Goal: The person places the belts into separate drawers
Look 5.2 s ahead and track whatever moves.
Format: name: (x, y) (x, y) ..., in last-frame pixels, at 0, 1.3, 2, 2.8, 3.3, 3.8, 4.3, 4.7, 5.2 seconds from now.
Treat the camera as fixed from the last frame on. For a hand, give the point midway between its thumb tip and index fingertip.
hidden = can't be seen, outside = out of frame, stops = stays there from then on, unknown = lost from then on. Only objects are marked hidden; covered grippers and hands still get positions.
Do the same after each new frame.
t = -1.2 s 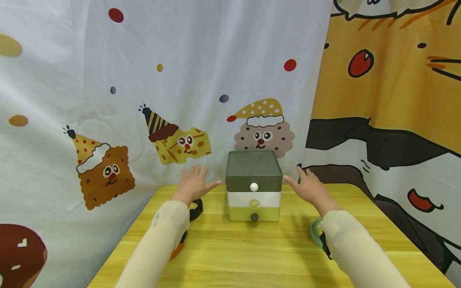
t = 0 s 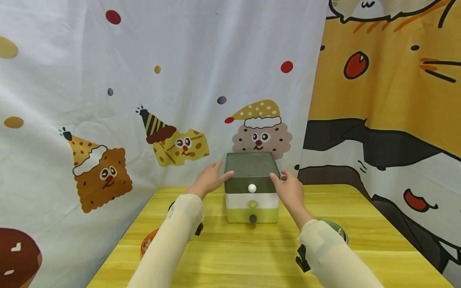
right hand: (278, 173) (256, 188) (253, 187) (253, 188) (253, 190) (254, 193) (254, 196) (254, 198) (255, 200)

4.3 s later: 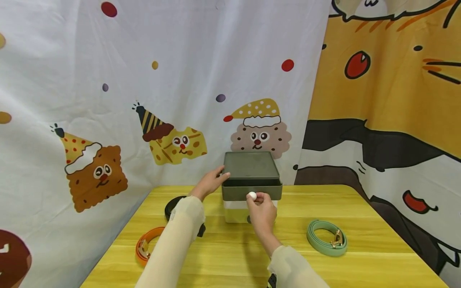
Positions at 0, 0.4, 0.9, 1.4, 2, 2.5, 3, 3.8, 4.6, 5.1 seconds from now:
right hand: (253, 196) (253, 199) (254, 201) (254, 203) (253, 205) (253, 208) stops

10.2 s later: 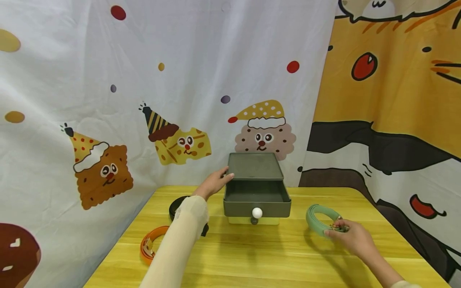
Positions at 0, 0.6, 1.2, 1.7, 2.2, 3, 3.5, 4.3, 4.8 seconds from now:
coiled mint green belt: (326, 222) (321, 201) (307, 184) (287, 179) (269, 185) (260, 191) (260, 191) (255, 193) (256, 193)
right hand: (331, 231) (328, 210) (314, 189) (295, 184) (278, 189) (267, 193) (265, 193) (263, 189) (264, 183)

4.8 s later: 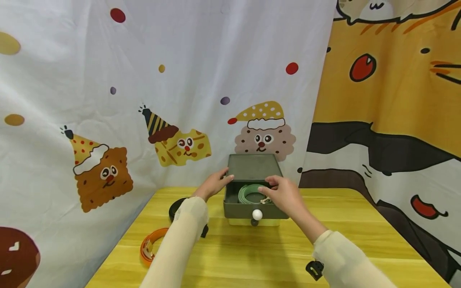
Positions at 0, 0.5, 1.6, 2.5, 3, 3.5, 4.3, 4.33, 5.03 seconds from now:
right hand: (264, 185) (263, 189) (262, 211) (258, 216) (257, 216) (257, 213) (257, 207) (256, 206) (256, 202)

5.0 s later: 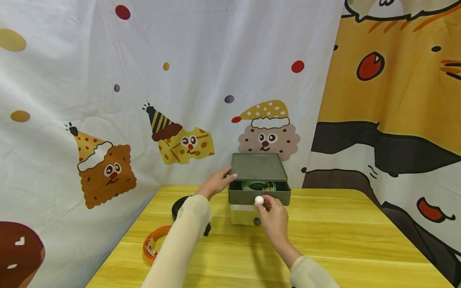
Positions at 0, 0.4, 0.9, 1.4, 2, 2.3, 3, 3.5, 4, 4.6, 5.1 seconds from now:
right hand: (259, 202) (260, 200) (260, 197) (260, 195) (259, 193) (259, 192) (260, 191) (260, 191) (260, 189) (272, 175) (287, 170)

